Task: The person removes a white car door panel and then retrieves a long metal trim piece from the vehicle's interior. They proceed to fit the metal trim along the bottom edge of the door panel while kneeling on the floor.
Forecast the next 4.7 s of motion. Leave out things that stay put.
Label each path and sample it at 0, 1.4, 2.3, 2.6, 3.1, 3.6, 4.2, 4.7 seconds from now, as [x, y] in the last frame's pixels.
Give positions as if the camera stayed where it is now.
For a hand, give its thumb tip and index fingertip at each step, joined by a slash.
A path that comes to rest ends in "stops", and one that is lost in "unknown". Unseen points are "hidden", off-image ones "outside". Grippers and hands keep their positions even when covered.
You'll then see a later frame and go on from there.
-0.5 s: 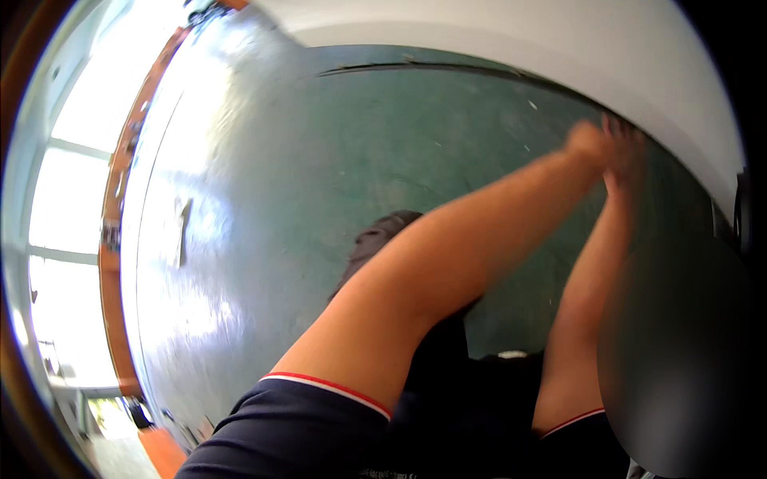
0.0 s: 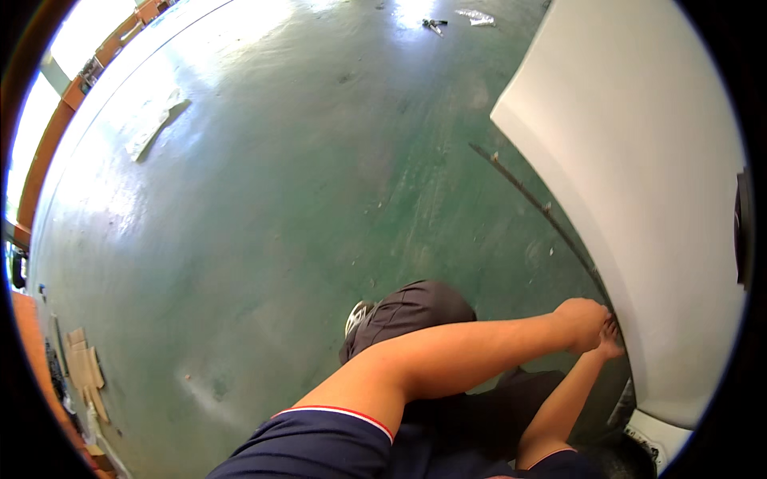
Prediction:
flat metal pry tool: hidden hidden [567, 78] [567, 78] [567, 78] [567, 78] [566, 77] [530, 48]
left hand: [581, 340]/[584, 323] [333, 66]/[334, 70] [314, 50]/[312, 57] [362, 1]/[361, 6] outside [499, 4]/[495, 8] [539, 18]/[528, 21] [530, 14]/[515, 17]
right hand: [622, 344]/[616, 319] [414, 234]/[414, 247] [447, 106]/[451, 121] [463, 59]/[464, 69] [500, 36]/[499, 40] [527, 49]/[527, 53] [560, 86]/[563, 90] [519, 69]/[518, 75]

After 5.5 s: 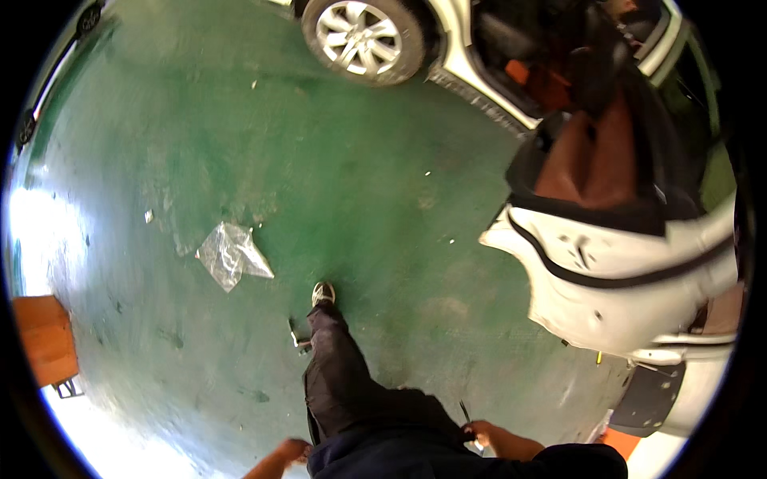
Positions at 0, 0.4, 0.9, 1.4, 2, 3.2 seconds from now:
flat metal pry tool: [470, 425] [448, 465] outside [504, 474] [628, 394] [615, 290]
right hand: [466, 437]/[461, 435] [445, 466]/[442, 464] [456, 471]/[452, 470] [496, 471]/[493, 471] [623, 383]/[619, 382] [608, 291]/[606, 284]

